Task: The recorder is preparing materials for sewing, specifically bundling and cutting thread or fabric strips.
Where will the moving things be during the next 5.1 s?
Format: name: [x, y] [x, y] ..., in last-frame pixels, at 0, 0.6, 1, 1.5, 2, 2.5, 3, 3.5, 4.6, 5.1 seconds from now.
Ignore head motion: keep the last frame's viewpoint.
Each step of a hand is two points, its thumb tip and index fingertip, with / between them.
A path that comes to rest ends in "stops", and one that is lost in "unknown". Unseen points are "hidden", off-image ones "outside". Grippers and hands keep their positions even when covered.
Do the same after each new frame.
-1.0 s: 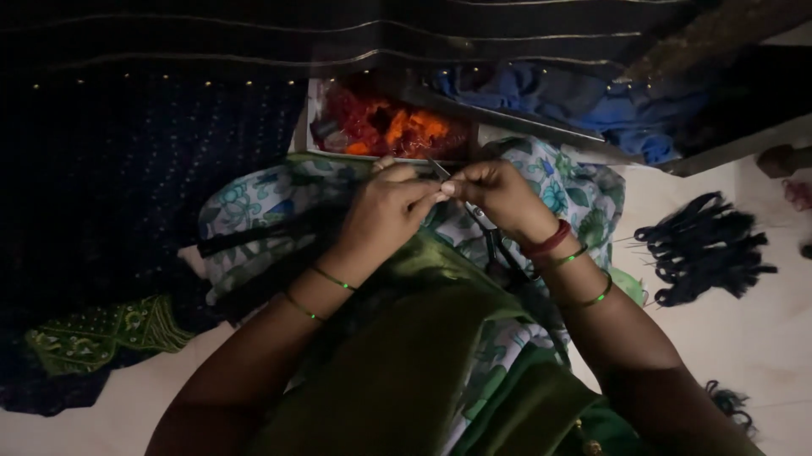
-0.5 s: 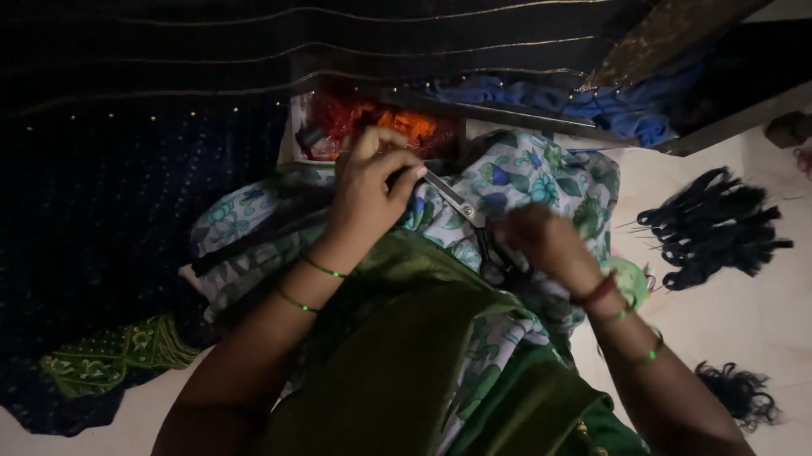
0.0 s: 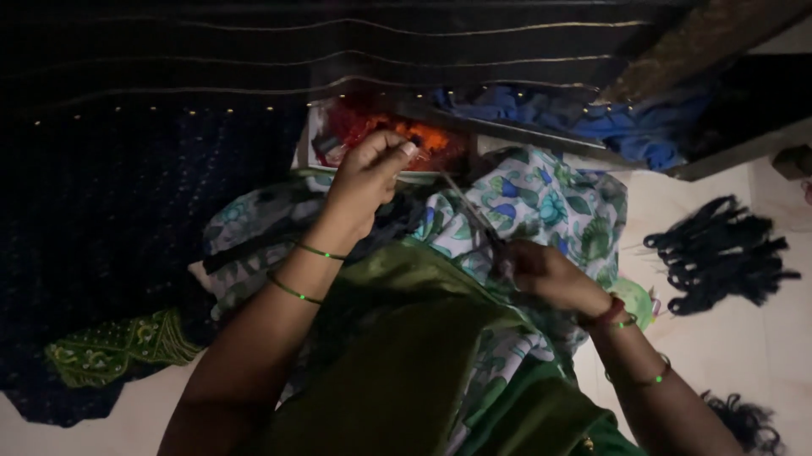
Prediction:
black-handled scissors: [482, 224] [466, 225] [492, 225] [486, 224] stops
long bundle of dark navy thread: [311, 232] [295, 230] [291, 231] [307, 239] [348, 222] [330, 234] [339, 228] [334, 233] [311, 244] [305, 249]
left hand: [411, 145]/[408, 156] [398, 145]/[398, 148] [400, 151]/[401, 153] [445, 211]/[443, 213] [464, 216]/[466, 206] [438, 190]/[438, 183] [445, 193]/[445, 185] [471, 208]/[470, 201] [434, 215]/[440, 209] [438, 216]/[441, 215]
right hand: [513, 281]/[504, 264] [481, 281]/[488, 271] [512, 279]/[515, 259] [458, 225]/[453, 194] [475, 211]/[476, 213] [590, 305]/[597, 300] [579, 309]/[585, 302] [588, 257]/[577, 235] [456, 249]/[458, 242] [456, 240]/[458, 233]

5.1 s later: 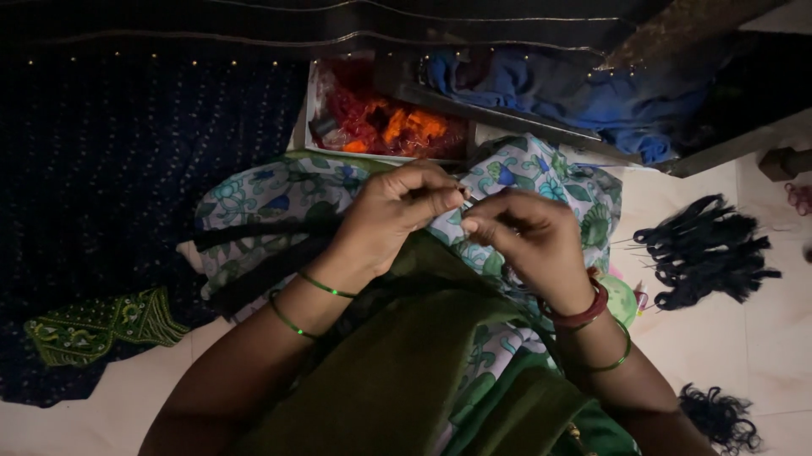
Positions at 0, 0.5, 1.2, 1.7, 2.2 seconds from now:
long bundle of dark navy thread: [317, 227] [320, 230] [319, 232] [520, 162] [447, 90]
long sewing needle: [463, 209] [443, 181] [441, 179] [440, 178] [508, 91]
left hand: [455, 198]/[458, 198] [465, 220]/[467, 209] [459, 219]/[462, 206] [453, 228]/[454, 218] outside/[503, 19]
right hand: [471, 224]/[473, 216] [474, 201]/[477, 194] [478, 197]/[474, 190] [643, 90]/[642, 96] [444, 157]/[437, 157]

